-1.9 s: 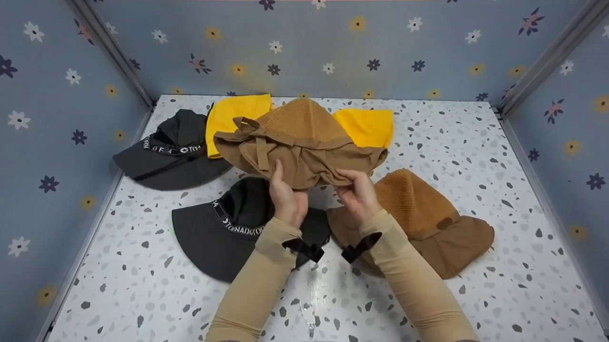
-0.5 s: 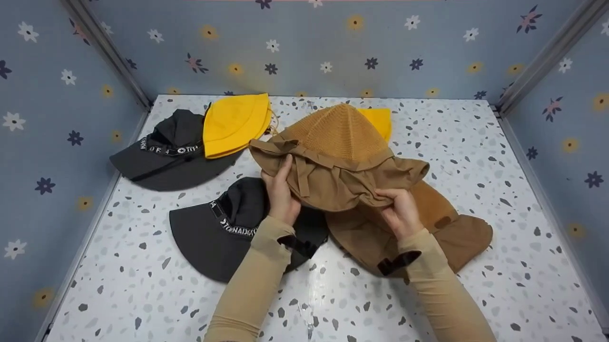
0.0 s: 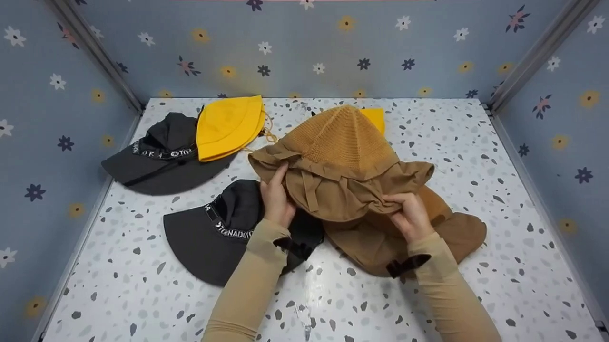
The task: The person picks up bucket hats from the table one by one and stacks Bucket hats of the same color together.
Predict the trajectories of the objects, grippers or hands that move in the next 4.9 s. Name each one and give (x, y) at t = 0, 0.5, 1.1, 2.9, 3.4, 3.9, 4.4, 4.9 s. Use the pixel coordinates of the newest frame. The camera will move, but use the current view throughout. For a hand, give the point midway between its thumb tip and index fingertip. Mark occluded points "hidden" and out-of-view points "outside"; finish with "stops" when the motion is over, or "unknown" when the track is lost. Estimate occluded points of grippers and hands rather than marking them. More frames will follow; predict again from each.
brown bucket hat: (343, 163) (346, 166) (366, 173) (410, 218) (410, 219) (409, 220) stops
left hand: (275, 153) (264, 150) (275, 154) (336, 198) (335, 201) (335, 203) (337, 202) (359, 202)
right hand: (377, 188) (385, 184) (422, 172) unknown

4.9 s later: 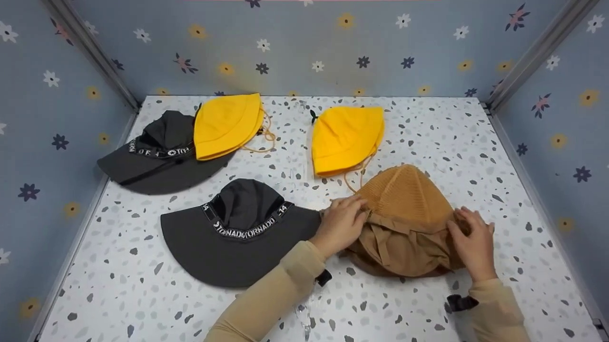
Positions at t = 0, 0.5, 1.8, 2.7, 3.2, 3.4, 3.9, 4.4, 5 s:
brown bucket hat: (404, 219) (406, 217) (404, 232) (413, 218) stops
left hand: (359, 202) (371, 214) (370, 220) (315, 164) (312, 160) (318, 159) (314, 158) stops
right hand: (445, 211) (411, 201) (403, 206) stops

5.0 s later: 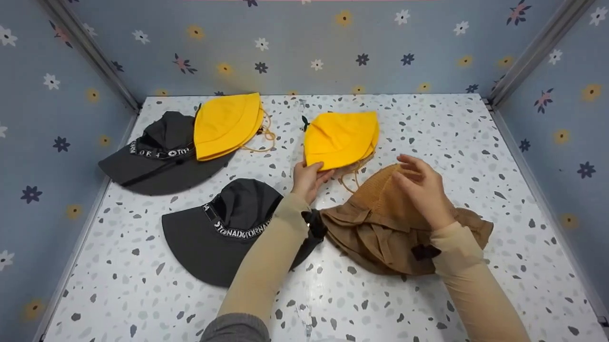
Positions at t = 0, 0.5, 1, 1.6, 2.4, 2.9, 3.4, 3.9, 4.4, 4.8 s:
left hand: (311, 157) (308, 157) (309, 157) (313, 156) (315, 145) (315, 141) (313, 142) (307, 143) (302, 146) (299, 146)
right hand: (390, 160) (352, 156) (341, 158) (348, 152) (341, 154) (331, 156) (332, 158) (349, 147) (357, 146) (356, 149)

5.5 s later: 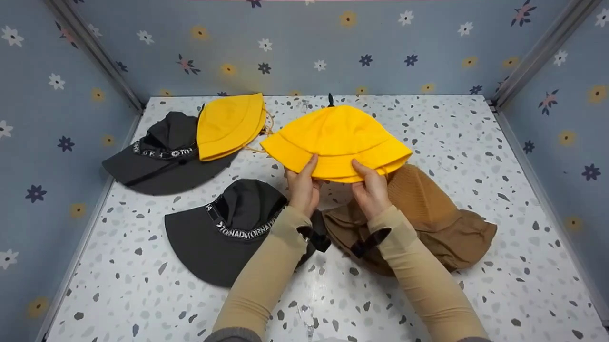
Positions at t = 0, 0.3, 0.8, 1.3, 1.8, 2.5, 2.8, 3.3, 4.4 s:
yellow bucket hat: (338, 143) (334, 143) (326, 148) (325, 150) (321, 156) (322, 160) stops
left hand: (300, 146) (297, 146) (285, 147) (270, 150) (269, 161) (266, 162) (263, 167) (265, 166) (257, 156)
right hand: (353, 152) (350, 151) (358, 147) (359, 147) (352, 155) (350, 162) (350, 163) (351, 167) (360, 161)

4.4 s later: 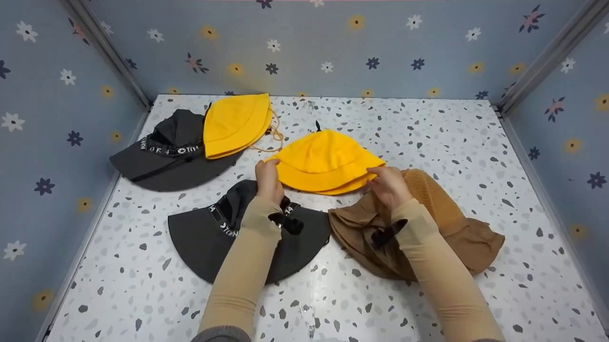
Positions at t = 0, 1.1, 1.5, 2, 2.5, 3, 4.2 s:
yellow bucket hat: (236, 124) (236, 124) (235, 123) (234, 127) (233, 134) (235, 133) (257, 121)
left hand: (263, 156) (204, 146) (199, 146) (208, 150) (201, 153) (207, 149) (216, 148)
right hand: (365, 163) (360, 162) (357, 165) (351, 168) (347, 170) (343, 172) (336, 166)

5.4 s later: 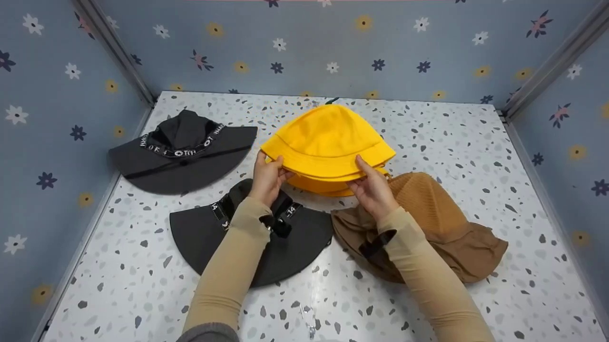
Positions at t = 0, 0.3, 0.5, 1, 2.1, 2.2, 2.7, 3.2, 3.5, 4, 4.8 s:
yellow bucket hat: (328, 143) (330, 143) (331, 143) (334, 142) (327, 137) (326, 136) (330, 144) (332, 152) (330, 153) stops
left hand: (271, 146) (274, 146) (274, 147) (276, 147) (283, 146) (282, 146) (286, 149) (276, 151) (273, 154) (270, 157) (270, 158)
right hand: (348, 151) (350, 154) (351, 153) (353, 153) (350, 154) (354, 152) (365, 152) (366, 155) (365, 156) (365, 156) (368, 162)

